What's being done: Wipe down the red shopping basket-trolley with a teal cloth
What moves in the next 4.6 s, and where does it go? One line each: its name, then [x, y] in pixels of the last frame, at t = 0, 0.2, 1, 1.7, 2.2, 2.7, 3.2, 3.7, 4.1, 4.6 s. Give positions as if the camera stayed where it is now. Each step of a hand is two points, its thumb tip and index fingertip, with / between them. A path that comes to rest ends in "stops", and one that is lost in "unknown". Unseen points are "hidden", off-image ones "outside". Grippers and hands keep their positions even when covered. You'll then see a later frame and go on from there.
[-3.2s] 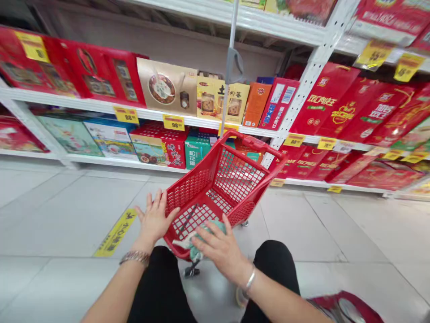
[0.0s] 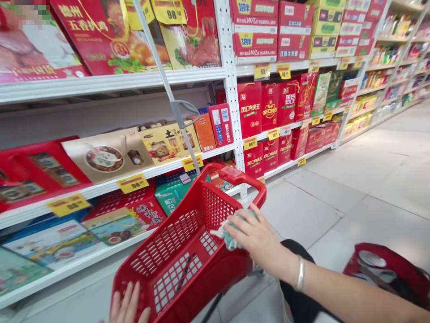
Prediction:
red shopping basket-trolley: [188, 247] [188, 247] [184, 248] [188, 248] [182, 249] [175, 255] [173, 256] [172, 254] [170, 256] [178, 274]
teal and white cloth: [233, 230] [238, 223] [244, 226] [231, 288] [231, 226] [224, 235] [220, 293] [219, 213] [214, 192] [227, 207]
right hand: [241, 229]/[227, 223] [241, 223]/[229, 221] [258, 227]/[237, 225] [256, 275]/[220, 281] [250, 231]/[221, 223] [245, 232]/[216, 227] [236, 281]/[209, 294] [230, 211]/[208, 210] [220, 192]/[210, 193] [240, 210]/[219, 204]

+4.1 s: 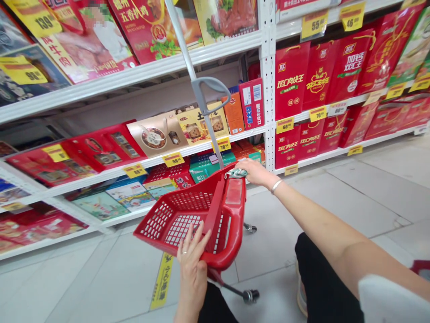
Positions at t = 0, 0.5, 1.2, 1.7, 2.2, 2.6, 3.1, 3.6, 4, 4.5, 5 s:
red shopping basket-trolley: [198, 217] [203, 231] [209, 267] outside [216, 305] outside [218, 322] [213, 319] [216, 284] [217, 286] [218, 262]
teal and white cloth: [238, 172] [248, 187] [268, 199] outside [292, 220] outside [317, 262] [286, 305] [282, 195] [273, 225] [268, 196]
left hand: [201, 256]/[210, 231] [185, 281]/[207, 249] [195, 309]/[216, 277] outside/[223, 295] outside/[228, 286] outside/[235, 282] outside/[235, 284] outside/[232, 282] outside/[233, 288] [204, 315]/[227, 284] [185, 283]/[202, 257]
right hand: [243, 173]/[234, 173] [261, 192]/[240, 183] [284, 205]/[258, 195] outside [303, 223]/[279, 213] outside [325, 259]/[302, 260] [307, 289]/[266, 307] [298, 198]/[271, 190] [292, 224]/[257, 225] [282, 199]/[261, 199]

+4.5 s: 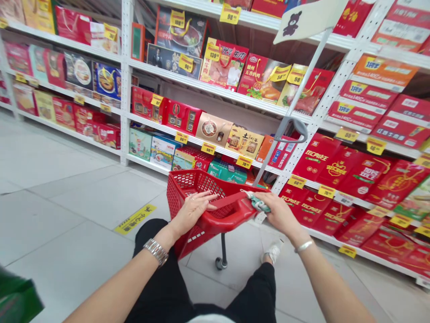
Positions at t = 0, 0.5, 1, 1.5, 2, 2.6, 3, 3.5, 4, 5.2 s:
red shopping basket-trolley: [212, 206] [213, 205] [221, 207] [227, 206] [227, 204] [224, 202] [219, 203] [218, 204] [223, 210] [220, 203]
teal and white cloth: [259, 203] [262, 196] [253, 211] [272, 228] [225, 223] [231, 211] [257, 212] [248, 224] [256, 237] [239, 208]
left hand: [207, 203]/[216, 211] [199, 192]/[207, 196] [225, 188]/[222, 176] [217, 186]/[217, 176] [213, 186]/[215, 176] [216, 191]/[216, 180] [221, 193]/[218, 183] [204, 182]/[208, 176] [225, 204]/[226, 184] [198, 170]/[195, 161]
right hand: [269, 210]/[250, 197] [270, 202]/[257, 196] [264, 224]/[248, 204] [283, 240]/[267, 215] [237, 235]/[224, 211] [245, 225]/[234, 202] [268, 223]/[254, 206] [261, 235]/[243, 216] [264, 243]/[255, 221] [245, 215]/[237, 204]

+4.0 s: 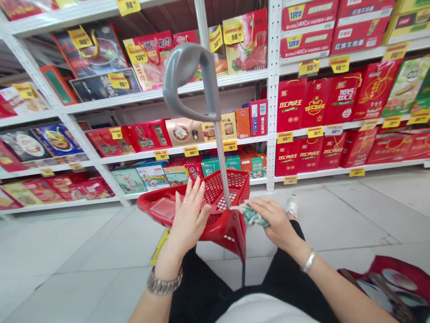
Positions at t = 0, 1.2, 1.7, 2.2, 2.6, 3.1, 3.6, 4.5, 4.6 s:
red shopping basket-trolley: [212, 208] [217, 197] [219, 186] [218, 178] [219, 178] [218, 178] [212, 178] stops
teal and white cloth: [253, 214] [238, 190] [249, 182] [234, 182] [249, 177] [219, 185] [215, 180] [233, 186] [242, 184]
left hand: [209, 203]/[206, 182] [179, 181]/[174, 173] [190, 172]/[181, 167] [190, 171]/[182, 164] [188, 169]/[181, 162] [184, 169]/[179, 165] [180, 170]/[175, 162] [211, 185]/[206, 175] [210, 187]/[202, 178]
right hand: [262, 214]/[245, 202] [245, 195]/[235, 188] [254, 185]/[247, 180] [241, 185]/[232, 180] [255, 179]/[247, 176] [228, 189]/[217, 181] [225, 185]/[213, 176] [242, 190]/[231, 183] [250, 188]/[239, 181]

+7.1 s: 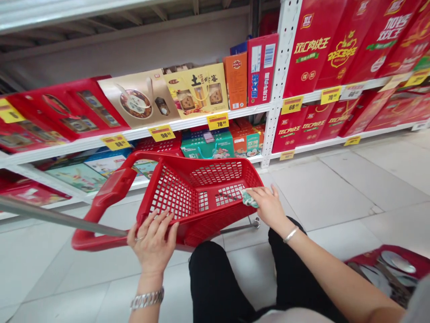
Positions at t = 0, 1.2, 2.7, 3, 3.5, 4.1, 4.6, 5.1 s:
red shopping basket-trolley: [188, 197] [193, 195] [188, 200] [189, 195] [182, 196] [180, 199] [184, 197] [198, 193]
teal and white cloth: [249, 198] [205, 207] [255, 200] [246, 210] [243, 217] [230, 219] [238, 200] [228, 223]
left hand: [173, 222]/[173, 213] [174, 219]/[172, 211] [168, 221]/[168, 213] [167, 218]/[165, 209] [192, 219]/[191, 212] [187, 219]/[190, 213] [193, 213]/[196, 210] [200, 212]/[189, 200]
right hand: [263, 204]/[245, 192] [221, 212]/[201, 200] [269, 206]/[252, 197] [259, 216]/[245, 206] [260, 219]/[235, 212] [241, 219]/[223, 218] [246, 198]/[237, 200] [240, 224]/[222, 218]

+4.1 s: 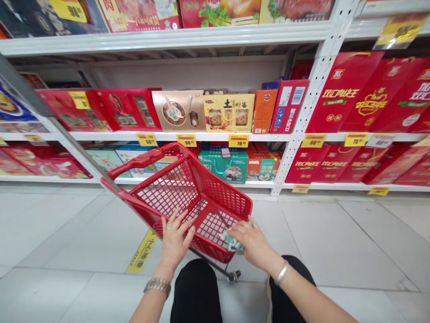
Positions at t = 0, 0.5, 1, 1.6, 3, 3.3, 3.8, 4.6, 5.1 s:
red shopping basket-trolley: [189, 205] [193, 204] [207, 203] [213, 200] [206, 197] [204, 197] [209, 205] [233, 198] [242, 196]
teal and white cloth: [233, 240] [244, 222] [230, 244] [237, 239] [220, 244] [235, 233] [222, 257] [232, 239] [210, 238]
left hand: [191, 227]/[195, 221] [197, 222]/[201, 220] [204, 223]/[196, 208] [214, 248]/[202, 218] [199, 250]/[190, 219] [205, 246]/[194, 217] [187, 257]/[181, 223] [222, 251]/[214, 223] [197, 234]/[196, 219]
right hand: [244, 243]/[226, 236] [253, 222]/[243, 222] [242, 249]/[225, 236] [255, 245]/[234, 232] [231, 249]/[215, 239] [248, 235]/[233, 230] [233, 260]/[222, 254] [242, 243]/[226, 232] [219, 239]/[203, 232]

